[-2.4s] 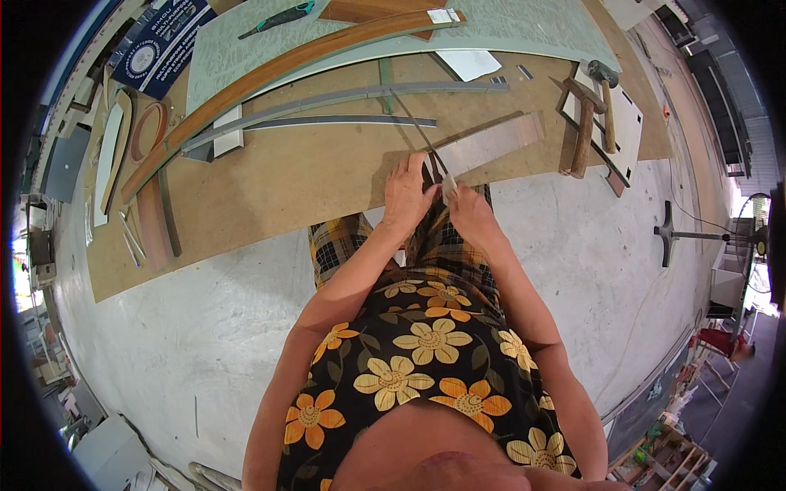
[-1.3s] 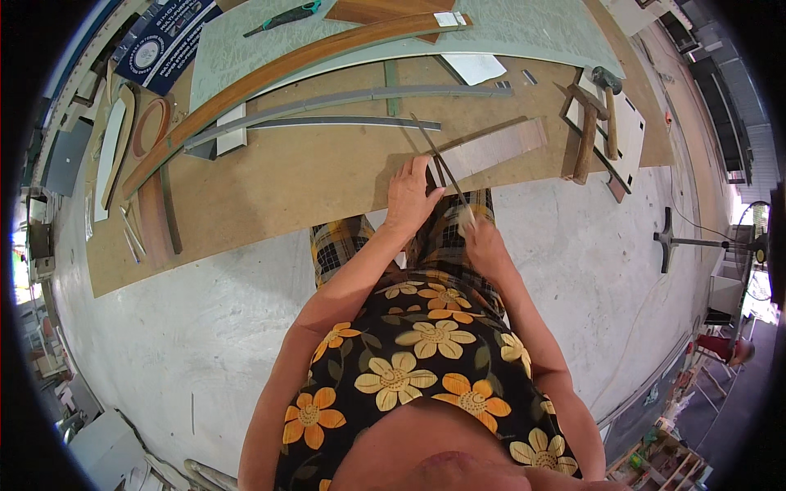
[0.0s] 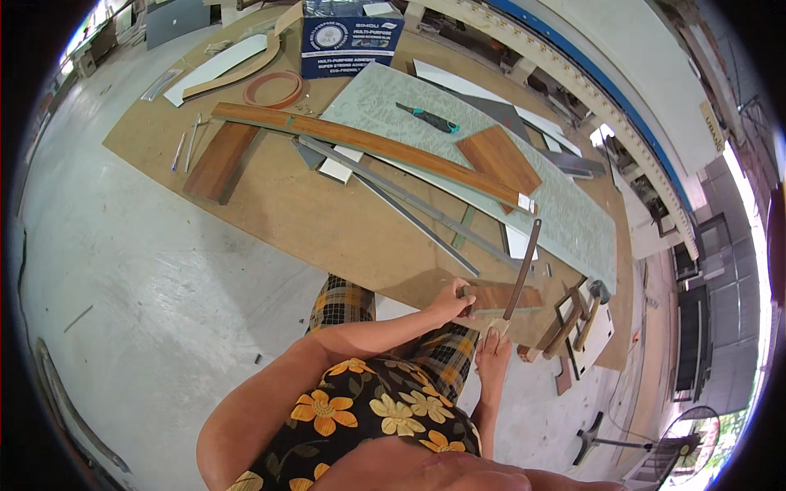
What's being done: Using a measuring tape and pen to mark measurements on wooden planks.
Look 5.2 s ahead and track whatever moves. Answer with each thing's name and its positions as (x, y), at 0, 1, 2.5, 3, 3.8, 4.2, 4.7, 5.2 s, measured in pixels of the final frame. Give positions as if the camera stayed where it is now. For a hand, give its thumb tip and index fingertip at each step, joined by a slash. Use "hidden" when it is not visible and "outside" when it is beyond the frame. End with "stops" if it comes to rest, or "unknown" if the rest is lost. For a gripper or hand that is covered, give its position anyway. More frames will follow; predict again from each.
hand saw with wooden handle: (519, 280) (487, 258) (446, 249) (455, 235) (395, 128) (389, 139) stops
short narrow wooden plank: (502, 297) (363, 99) (403, 135) stops
steel ruler with sliding stop: (193, 142) (193, 142) (193, 142) (193, 142) (193, 142) (193, 142) (189, 141) (311, 142)
white and blue pen: (178, 151) (178, 151) (178, 151) (178, 151) (178, 151) (178, 151) (186, 148) (294, 160)
left hand: (475, 298)/(468, 289) (333, 117)/(326, 112) (359, 117)/(361, 114) (348, 128)/(344, 115) (216, 191)/(211, 183) (204, 157)/(180, 146) (189, 161)/(186, 163) (295, 189)/(299, 184)
right hand: (494, 328)/(486, 342) (469, 309)/(463, 318) (442, 298)/(439, 305) (450, 267)/(455, 248) (423, 154)/(430, 137) (423, 195)/(431, 173) (419, 234)/(422, 214) (369, 235)/(372, 219)

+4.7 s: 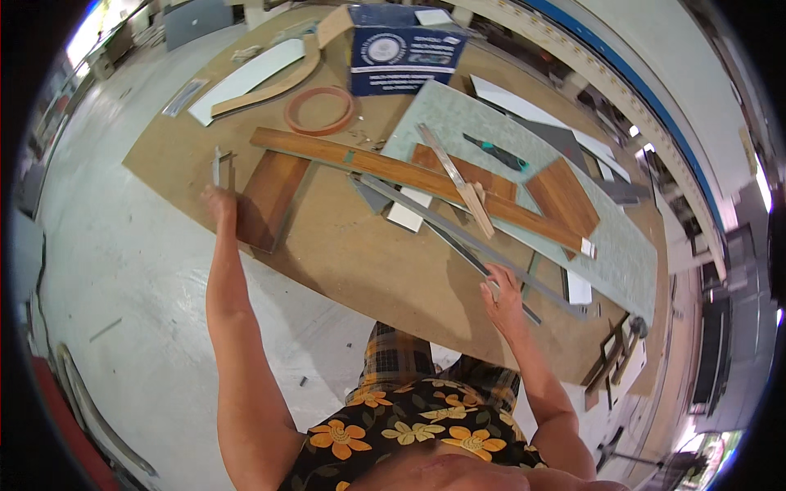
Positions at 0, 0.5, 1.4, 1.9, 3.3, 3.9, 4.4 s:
hand saw with wooden handle: (457, 179) (457, 179) (457, 179) (459, 174) (483, 160) stops
long wooden plank with white label: (424, 179) (424, 179) (424, 179) (424, 179) (473, 210) (521, 263) (463, 307)
steel ruler with sliding stop: (217, 169) (382, 202) (527, 323) (546, 329) (548, 337) (558, 352) (573, 402)
white and blue pen: (215, 177) (369, 227) (514, 345) (526, 353) (532, 352) (542, 364) (555, 406)
left hand: (219, 189)/(216, 191) (361, 248)/(364, 240) (485, 307)/(483, 282) (467, 195)/(463, 193) (471, 223)/(483, 198) (505, 279)/(528, 252) (473, 333)/(490, 314)
right hand: (486, 286)/(491, 266) (443, 298)/(445, 280) (520, 324)/(510, 323) (534, 337)/(527, 336) (534, 339)/(528, 337) (552, 349)/(547, 347) (570, 401)/(564, 397)

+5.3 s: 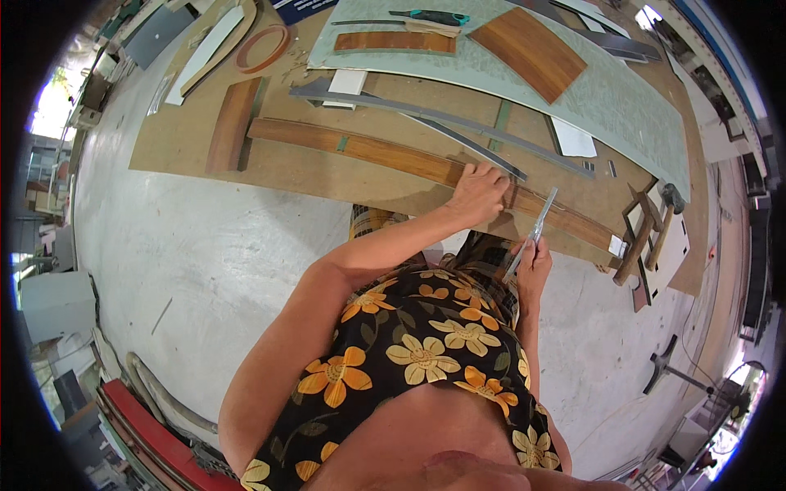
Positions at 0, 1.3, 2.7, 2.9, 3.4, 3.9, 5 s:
long wooden plank with white label: (442, 171) (412, 163) stops
steel ruler with sliding stop: (536, 230) (417, 196) (386, 197) (352, 181) (373, 155) (380, 141) (368, 173)
white and blue pen: (516, 261) (439, 217) (423, 184) (439, 177) (408, 216) (400, 225) (422, 180)
left hand: (499, 209)/(505, 182) (390, 181)/(397, 174) (397, 209)/(395, 167) (392, 196)/(384, 159) (394, 187)/(392, 175) (362, 186)/(361, 165) (334, 171)/(338, 164)
right hand: (529, 241)/(521, 245) (429, 224)/(428, 217) (407, 197)/(405, 190) (415, 191)/(413, 186) (400, 214)/(402, 203) (393, 227)/(392, 214) (420, 194)/(425, 176)

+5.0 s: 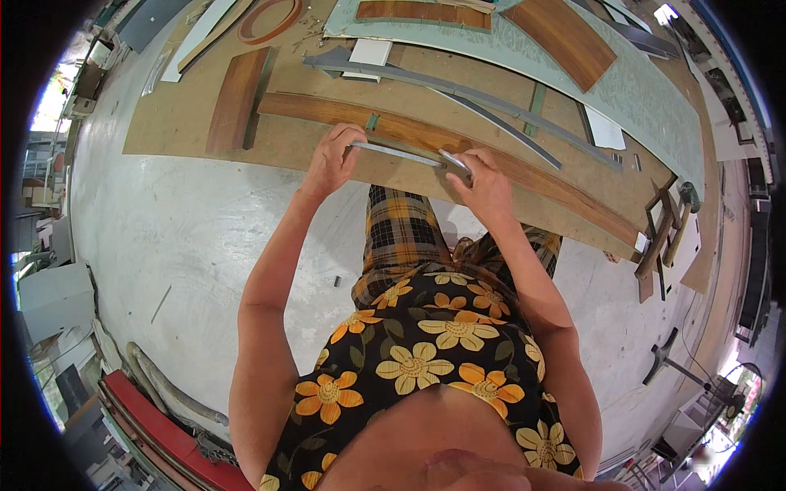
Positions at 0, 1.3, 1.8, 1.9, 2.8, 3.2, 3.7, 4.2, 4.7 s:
steel ruler with sliding stop: (395, 152) (395, 156) (395, 154) (395, 154) (398, 134) (393, 144) (392, 156) stops
white and blue pen: (454, 162) (439, 163) (443, 162) (443, 163) (448, 145) (444, 150) (439, 154) (444, 160) (446, 156)
left hand: (356, 149)/(361, 141) (363, 160)/(356, 148) (358, 154)/(359, 144) (357, 153)/(358, 142) (362, 131)/(362, 121) (357, 142)/(357, 133) (354, 159)/(352, 151) (356, 156)/(356, 148) (357, 156)/(358, 146)
right hand: (452, 177)/(457, 158) (441, 173)/(445, 165) (443, 173)/(448, 163) (443, 172)/(447, 162) (447, 153)/(452, 146) (444, 159)/(447, 150) (441, 165)/(444, 155) stops

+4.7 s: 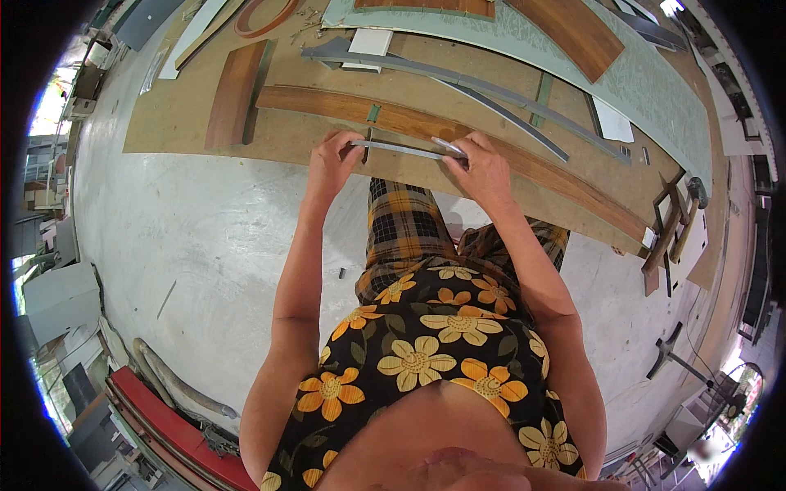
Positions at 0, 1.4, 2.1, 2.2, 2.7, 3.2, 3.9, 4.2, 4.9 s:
long wooden plank with white label: (454, 135) (466, 138) (492, 154) (489, 154) (479, 157) (486, 145) (479, 146) (473, 143) (469, 146)
steel ruler with sliding stop: (394, 147) (383, 117) (365, 103) (364, 104) (331, 116) (389, 124) (436, 134) (438, 139) (430, 141)
white and blue pen: (450, 147) (470, 132) (489, 140) (488, 143) (461, 145) (522, 143) (534, 152) (535, 153) (481, 145)
left hand: (358, 149)/(358, 139) (324, 135)/(324, 122) (314, 104)/(320, 99) (311, 106)/(317, 99) (286, 124)/(292, 117) (334, 135)/(335, 126) (378, 144)/(381, 134) (382, 141)/(389, 129) (381, 140)/(390, 128)
right hand: (447, 161)/(453, 147) (463, 160)/(470, 126) (489, 172)/(500, 140) (488, 173)/(499, 142) (468, 173)/(476, 146) (522, 171)/(525, 138) (533, 177)/(535, 143) (531, 178)/(534, 145) (484, 157)/(486, 145)

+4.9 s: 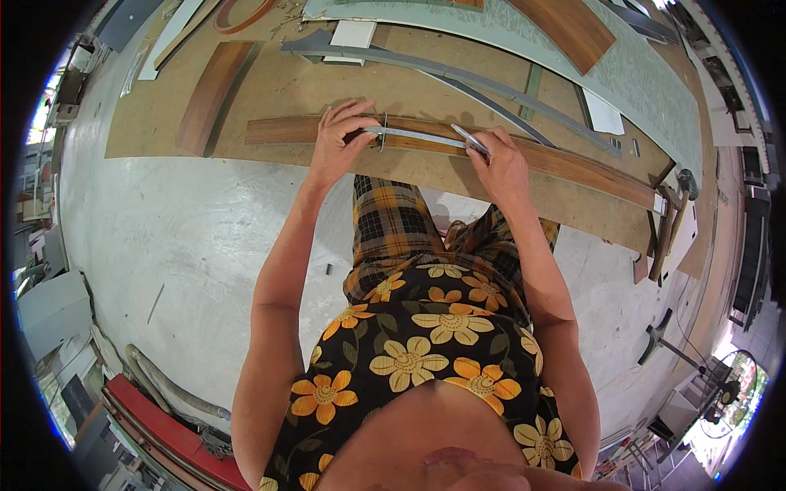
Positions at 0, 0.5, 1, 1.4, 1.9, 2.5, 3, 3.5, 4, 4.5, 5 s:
steel ruler with sliding stop: (416, 135) (405, 131) (410, 132) (411, 131) (414, 132) (407, 132) (322, 129) (271, 127) (277, 129) (289, 127) (289, 125)
white and blue pen: (469, 139) (459, 136) (464, 131) (465, 130) (468, 131) (462, 136) (364, 124) (294, 121) (303, 119) (341, 117) (340, 118)
left hand: (365, 135)/(375, 123) (360, 130)/(364, 117) (369, 136)/(367, 124) (370, 136)/(370, 124) (369, 131)/(373, 120) (366, 130)/(367, 123) (286, 133)/(285, 123) (240, 131)/(238, 121) (244, 131)/(244, 121) stops
right hand: (472, 151)/(474, 139) (460, 148)/(463, 139) (463, 143)/(466, 135) (464, 142)/(467, 134) (465, 143)/(470, 135) (460, 148)/(465, 140) (371, 136)/(376, 128) (307, 132)/(311, 124) (315, 132)/(320, 122) (344, 146)/(349, 115) (347, 148)/(350, 111)

